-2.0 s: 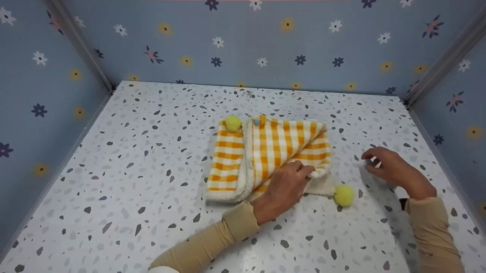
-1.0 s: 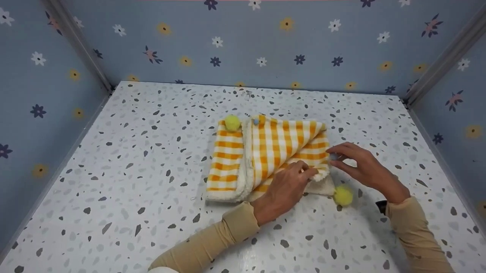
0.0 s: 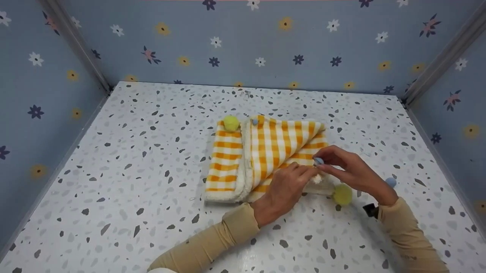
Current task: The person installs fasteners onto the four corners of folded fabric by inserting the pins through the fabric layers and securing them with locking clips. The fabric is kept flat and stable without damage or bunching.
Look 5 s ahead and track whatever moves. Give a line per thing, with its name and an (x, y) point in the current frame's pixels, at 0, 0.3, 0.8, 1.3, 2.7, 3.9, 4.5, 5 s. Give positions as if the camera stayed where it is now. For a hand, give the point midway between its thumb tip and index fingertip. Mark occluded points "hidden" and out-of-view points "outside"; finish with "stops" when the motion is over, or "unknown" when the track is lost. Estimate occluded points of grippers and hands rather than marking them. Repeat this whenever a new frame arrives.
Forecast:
small blue fastener cap: (318, 161) (317, 162) (316, 165) (312, 164) (297, 137) (267, 127) stops
left hand: (311, 168) (309, 169) (310, 169) (305, 166) (285, 147) (257, 137) (270, 141) (289, 153)
right hand: (312, 161) (311, 161) (311, 163) (309, 163) (304, 143) (270, 129) (277, 135) (287, 142)

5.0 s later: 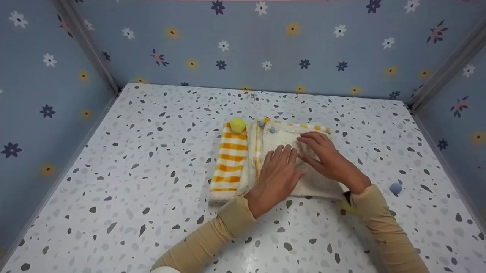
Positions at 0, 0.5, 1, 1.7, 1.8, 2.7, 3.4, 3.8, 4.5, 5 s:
small fastener pin: hidden hidden hidden hidden hidden hidden hidden (400, 244) (383, 218) (365, 197)
left hand: (294, 156) (303, 168) (320, 191) (312, 199) (311, 195) (307, 171) (300, 170) (301, 169) (306, 163) (300, 170)
right hand: (292, 145) (303, 149) (320, 155) (343, 167) (346, 168) (373, 212) (385, 231) (389, 238) (376, 215) (357, 192)

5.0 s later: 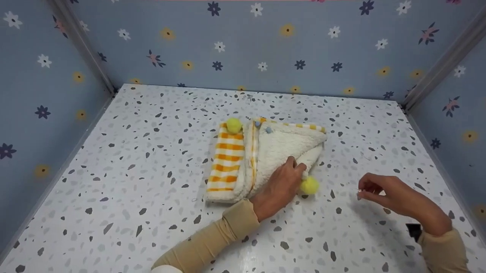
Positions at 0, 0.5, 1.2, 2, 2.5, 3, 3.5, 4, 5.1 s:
small fastener pin: (359, 195) (336, 182) (314, 172) (306, 169) hidden hidden hidden hidden hidden
left hand: (296, 169) (298, 164) (297, 159) (299, 157) (302, 160) (303, 162) (300, 167) stops
right hand: (352, 191) (332, 180) (311, 171) (304, 162) (306, 166) (306, 167) (348, 168) (357, 169) (380, 184)

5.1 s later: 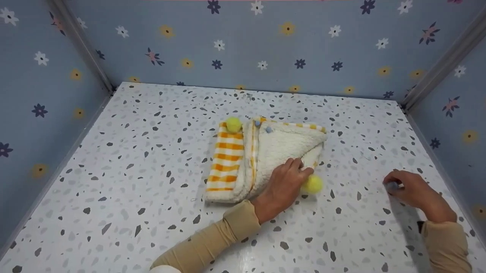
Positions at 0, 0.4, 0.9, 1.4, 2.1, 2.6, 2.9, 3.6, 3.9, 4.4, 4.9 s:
round blue fastener cap: (392, 187) (389, 183) (383, 180) (367, 163) (342, 154) (324, 150) (315, 151) (303, 155) (303, 156) (303, 157) (305, 162)
right hand: (379, 184) (377, 182) (373, 178) (358, 162) (335, 152) (318, 148) (309, 149) (298, 153) (298, 154) (298, 156) (301, 161)

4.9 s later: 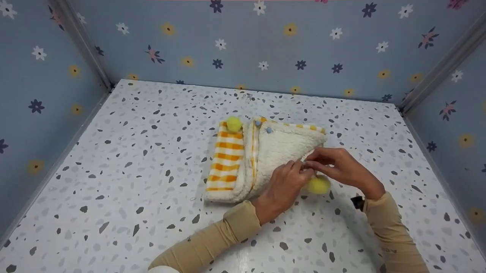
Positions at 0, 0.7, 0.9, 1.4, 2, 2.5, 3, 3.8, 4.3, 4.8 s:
small blue fastener cap: (269, 130) (269, 130) (269, 130) (269, 130) (269, 130) (269, 130) (269, 130) (272, 133) (297, 145) (314, 150)
round blue fastener cap: (306, 163) (319, 180) (324, 185) (326, 190) stops
left hand: (304, 169) (324, 190) (328, 199) (323, 202) (308, 177) (289, 151) (260, 126) (258, 130) (284, 142) (308, 160)
right hand: (302, 162) (313, 175) (315, 180) (317, 185) (306, 170) (299, 149) (289, 130) (283, 129) (299, 141) (313, 151)

